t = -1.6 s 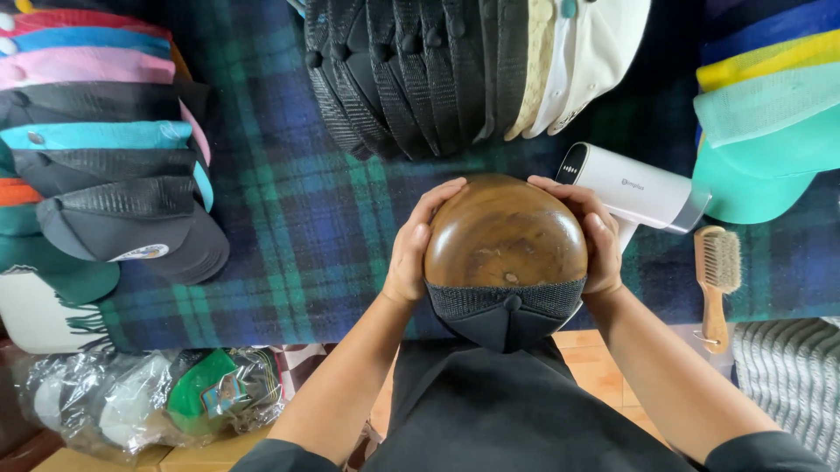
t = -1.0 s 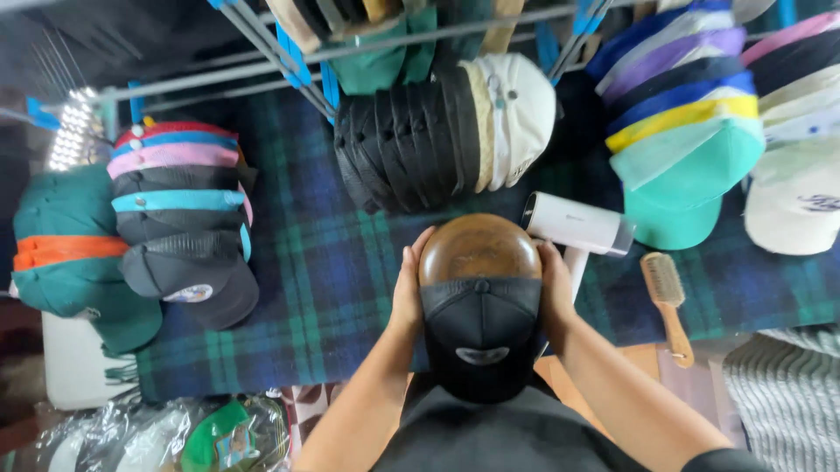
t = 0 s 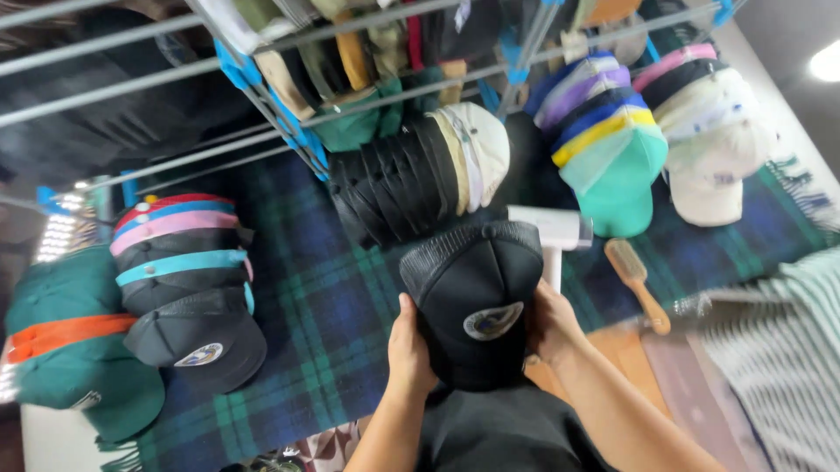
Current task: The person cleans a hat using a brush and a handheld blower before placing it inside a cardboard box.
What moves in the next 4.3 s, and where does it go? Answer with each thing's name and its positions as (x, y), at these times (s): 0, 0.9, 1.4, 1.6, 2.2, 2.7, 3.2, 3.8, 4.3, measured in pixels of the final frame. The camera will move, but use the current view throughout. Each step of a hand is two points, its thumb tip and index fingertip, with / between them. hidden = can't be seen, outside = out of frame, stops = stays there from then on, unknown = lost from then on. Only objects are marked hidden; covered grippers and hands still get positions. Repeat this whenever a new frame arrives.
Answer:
black mesh trucker cap with round patch: (475, 302) (711, 387) outside outside (820, 383) (716, 332) outside outside outside
left hand: (402, 296)/(433, 294) (620, 351)/(638, 351) (777, 416)/(790, 417) (834, 429)/outside (683, 330)/(692, 326) (596, 310)/(605, 307) (759, 347)/(774, 356) outside outside
right hand: (531, 272)/(520, 266) (748, 420)/(725, 409) outside outside outside (788, 372)/(767, 344) outside outside outside

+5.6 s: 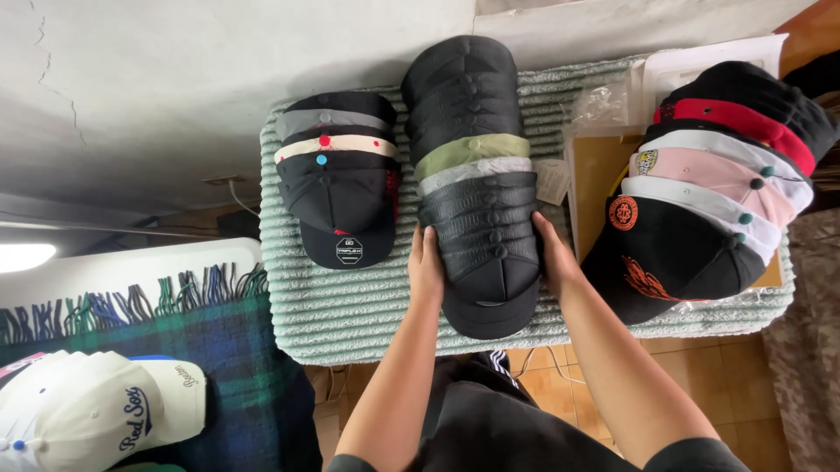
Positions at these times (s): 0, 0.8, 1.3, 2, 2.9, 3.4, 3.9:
left hand: (427, 228)/(419, 222) (385, 352)/(391, 334) outside outside outside outside outside
right hand: (521, 202)/(532, 223) (555, 318)/(571, 289) (393, 368)/(379, 364) outside outside outside outside

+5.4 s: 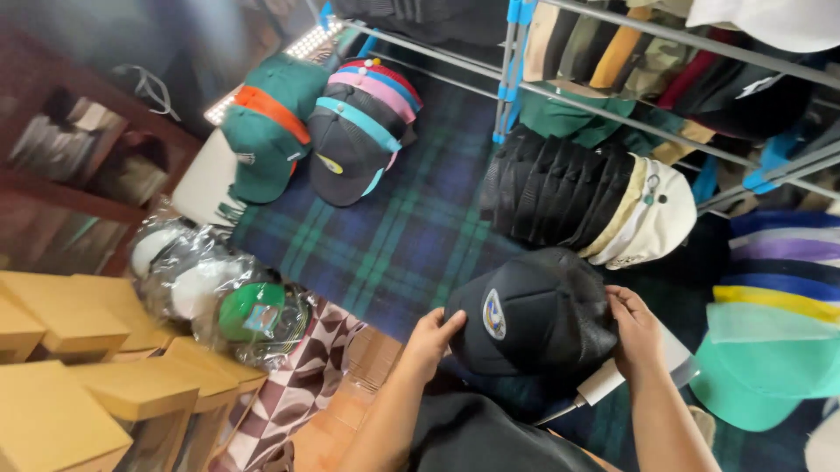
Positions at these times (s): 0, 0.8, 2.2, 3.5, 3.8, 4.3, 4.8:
black mesh trucker cap with round patch: (532, 315) (538, 328) (538, 328) (552, 351) (548, 336) (541, 330) (526, 327)
wooden bristle brush: (702, 426) (702, 426) (609, 313) (479, 269) (553, 245) (592, 385) (597, 369)
left hand: (464, 313)/(462, 322) (474, 298)/(468, 271) (562, 316)/(575, 287) (493, 358)/(488, 343) (488, 357)/(481, 346) (495, 354)/(488, 330) (504, 360)/(489, 333)
right hand: (603, 293)/(600, 288) (713, 406)/(710, 391) (610, 345)/(630, 326) (496, 269)/(504, 272) (577, 254)/(578, 246) (579, 418)/(582, 392) (587, 401)/(598, 385)

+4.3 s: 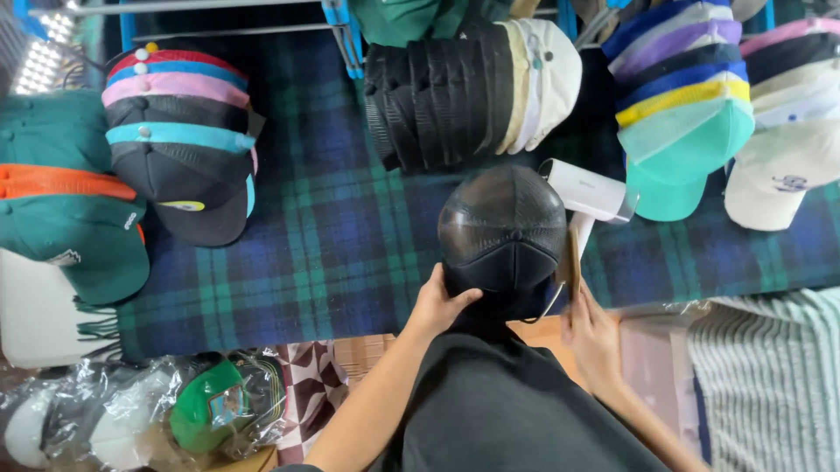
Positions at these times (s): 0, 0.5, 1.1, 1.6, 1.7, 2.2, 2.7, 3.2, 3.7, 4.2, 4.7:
black mesh trucker cap with round patch: (501, 239) (487, 243) (486, 239) (492, 236) (495, 238) (498, 238) (484, 239) (484, 248) (499, 239) (489, 245) (470, 243)
wooden bristle brush: (574, 262) (572, 242) (563, 274) (450, 293) (466, 311) (475, 310) (574, 242) (535, 192) (440, 273) (572, 189) (630, 270)
left hand: (480, 290)/(459, 270) (491, 289)/(462, 273) (477, 289)/(458, 270) (415, 259)/(450, 268) (419, 262)/(459, 285) (433, 269)/(473, 290) (461, 294)/(462, 294) (468, 291)/(466, 290) (468, 291)/(464, 291) (471, 291)/(467, 287) (468, 295)/(459, 291)
right hand: (579, 297)/(568, 273) (572, 276)/(573, 256) (553, 314)/(563, 288) (466, 314)/(462, 308) (490, 336)/(484, 319) (500, 336)/(493, 314) (559, 268)/(566, 251) (587, 225)/(572, 218) (454, 253)/(471, 262) (592, 228)/(586, 203) (622, 278)/(611, 286)

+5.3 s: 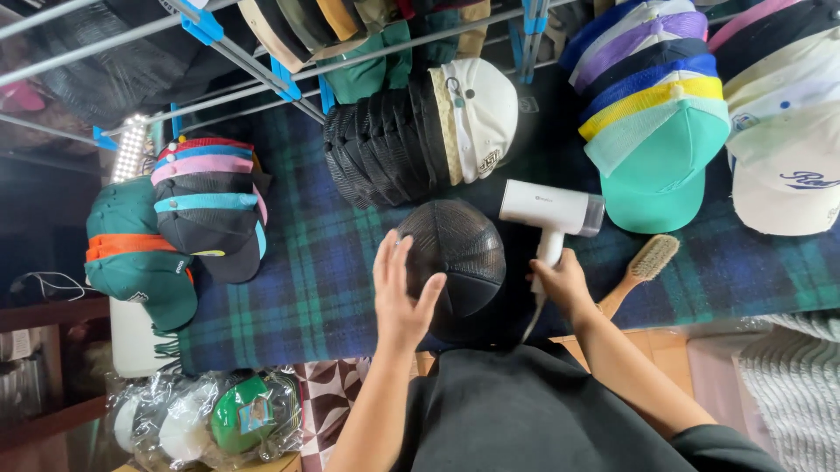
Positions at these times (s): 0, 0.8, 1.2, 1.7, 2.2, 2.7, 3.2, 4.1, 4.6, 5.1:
black mesh trucker cap with round patch: (453, 265) (453, 265) (453, 265) (453, 265) (453, 265) (453, 265) (453, 265) (438, 279) (441, 280) (447, 269)
white handheld steamer blower: (551, 212) (464, 218) (463, 183) (546, 225) (545, 230) (439, 186) (321, 197) (294, 271) (396, 209) (512, 216)
left hand: (443, 276)/(409, 239) (470, 285)/(414, 229) (465, 282)/(410, 230) (463, 282)/(413, 225) (465, 285)/(412, 224) (431, 288)/(380, 248) (348, 293)/(380, 266) (417, 317)/(425, 303) (420, 315)/(425, 306) (431, 314)/(422, 317)
right hand: (524, 263)/(546, 258) (539, 266)/(522, 215) (537, 232)/(519, 171) (560, 290)/(568, 249) (574, 305)/(589, 248) (506, 251)/(494, 191) (374, 208)/(349, 169) (356, 261)/(321, 244) (481, 249)/(441, 199) (562, 289)/(575, 232)

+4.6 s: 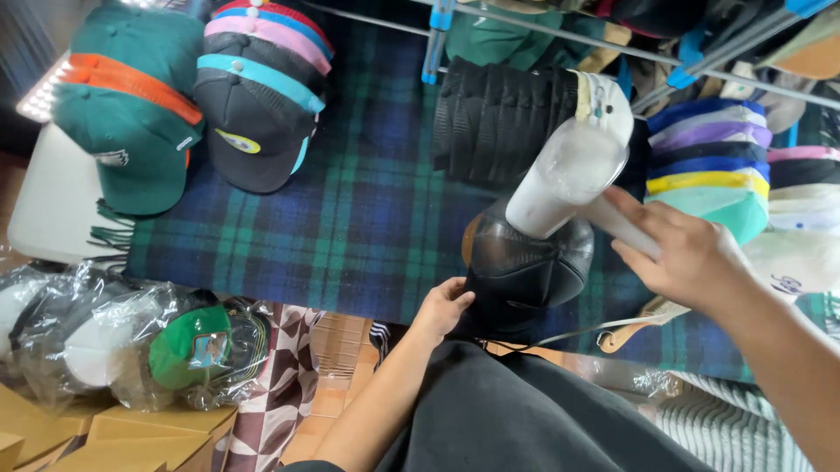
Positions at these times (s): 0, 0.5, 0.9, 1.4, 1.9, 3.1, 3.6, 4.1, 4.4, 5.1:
black mesh trucker cap with round patch: (528, 266) (530, 258) (534, 255) (537, 247) (530, 254) (517, 250) (524, 252) (547, 243) (561, 235) (539, 248)
white handheld steamer blower: (564, 181) (651, 231) (653, 260) (590, 327) (491, 346) (598, 338) (615, 309) (645, 298) (643, 267) (651, 190)
left hand: (473, 294)/(478, 287) (477, 297)/(472, 297) (493, 294)/(489, 286) (492, 292)/(479, 292) (465, 290)/(456, 289) (452, 258)/(474, 276) (500, 310)/(487, 291) (532, 305)/(509, 291) (539, 294)/(521, 297) (522, 304)/(502, 292)
right hand: (622, 249)/(614, 189) (659, 309)/(691, 264) (635, 316)/(643, 316) (594, 367)/(608, 373) (511, 374)/(515, 359) (568, 338)/(563, 366) (590, 338)/(590, 351) (627, 325)/(624, 344) (645, 302)/(657, 294) (645, 234)/(661, 241)

